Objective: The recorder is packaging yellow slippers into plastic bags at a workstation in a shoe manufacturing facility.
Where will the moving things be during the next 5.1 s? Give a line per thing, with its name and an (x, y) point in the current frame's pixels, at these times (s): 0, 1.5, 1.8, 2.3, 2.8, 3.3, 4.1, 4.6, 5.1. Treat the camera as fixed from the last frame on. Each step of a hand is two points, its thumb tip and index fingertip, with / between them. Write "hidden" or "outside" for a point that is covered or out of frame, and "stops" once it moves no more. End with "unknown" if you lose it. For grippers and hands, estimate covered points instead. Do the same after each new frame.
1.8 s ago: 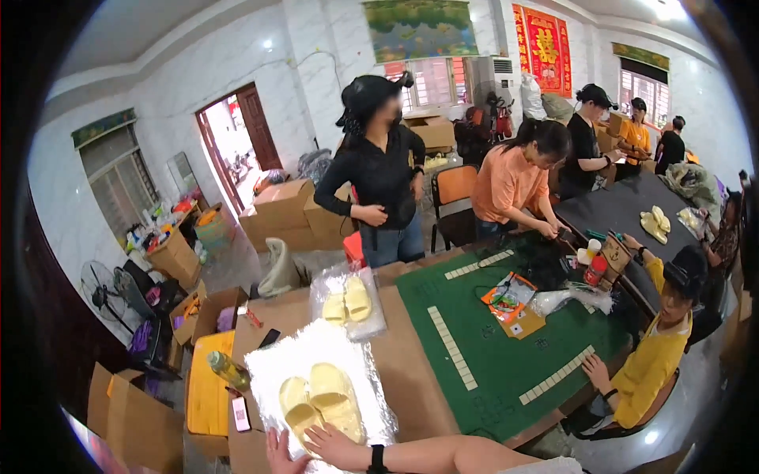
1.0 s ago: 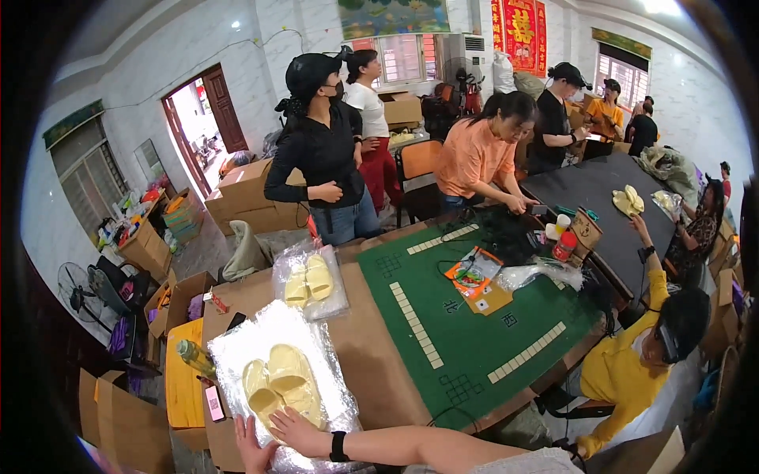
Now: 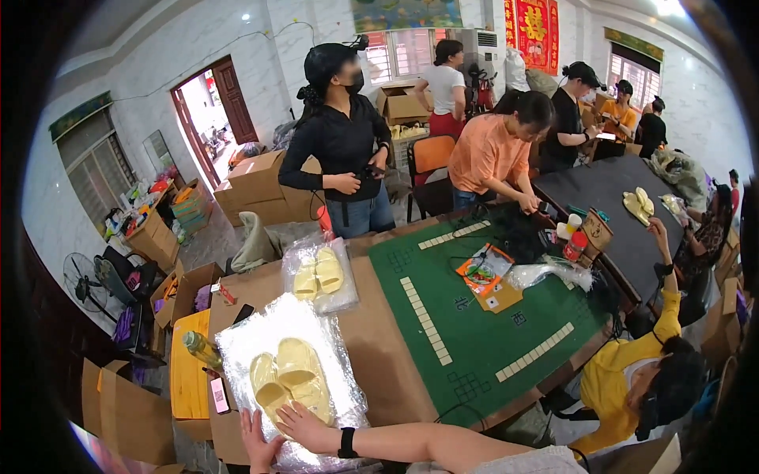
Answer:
right hand: (297, 434)/(278, 420) (296, 436)/(277, 420) (298, 435)/(280, 420) (295, 436)/(277, 421) (295, 435)/(277, 421) (296, 436)/(278, 421) (296, 437)/(279, 422) (296, 439)/(279, 424) (278, 402)/(286, 390)

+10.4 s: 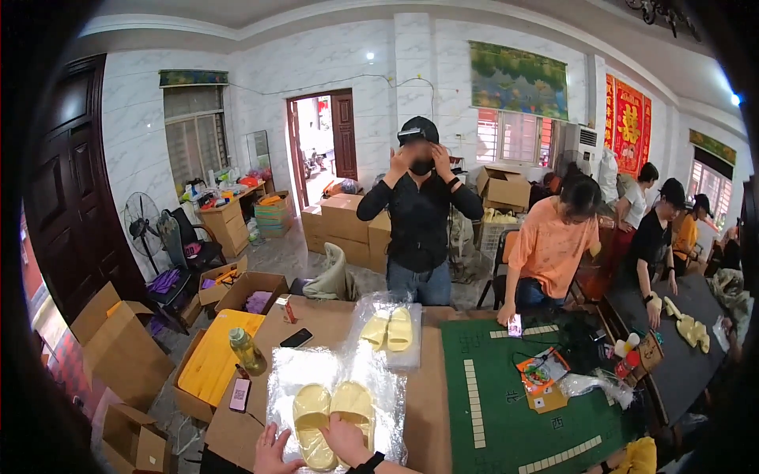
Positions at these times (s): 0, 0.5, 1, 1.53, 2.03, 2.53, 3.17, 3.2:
pair of yellow slippers: (333, 421) (334, 420) (338, 421) (337, 418) (334, 417) (334, 415) (305, 417) (309, 420)
left hand: (302, 463)/(287, 432) (303, 462)/(286, 431) (310, 464)/(291, 433) (312, 464)/(292, 433) (312, 464)/(293, 433) (310, 464)/(288, 431) (300, 473)/(309, 455) outside/(310, 456)
right hand: (318, 427)/(333, 423) (320, 425)/(335, 422) (327, 429)/(342, 423) (329, 428)/(343, 425) (327, 424)/(345, 423) (336, 418)/(346, 420) (309, 423)/(318, 423) (311, 421)/(321, 422)

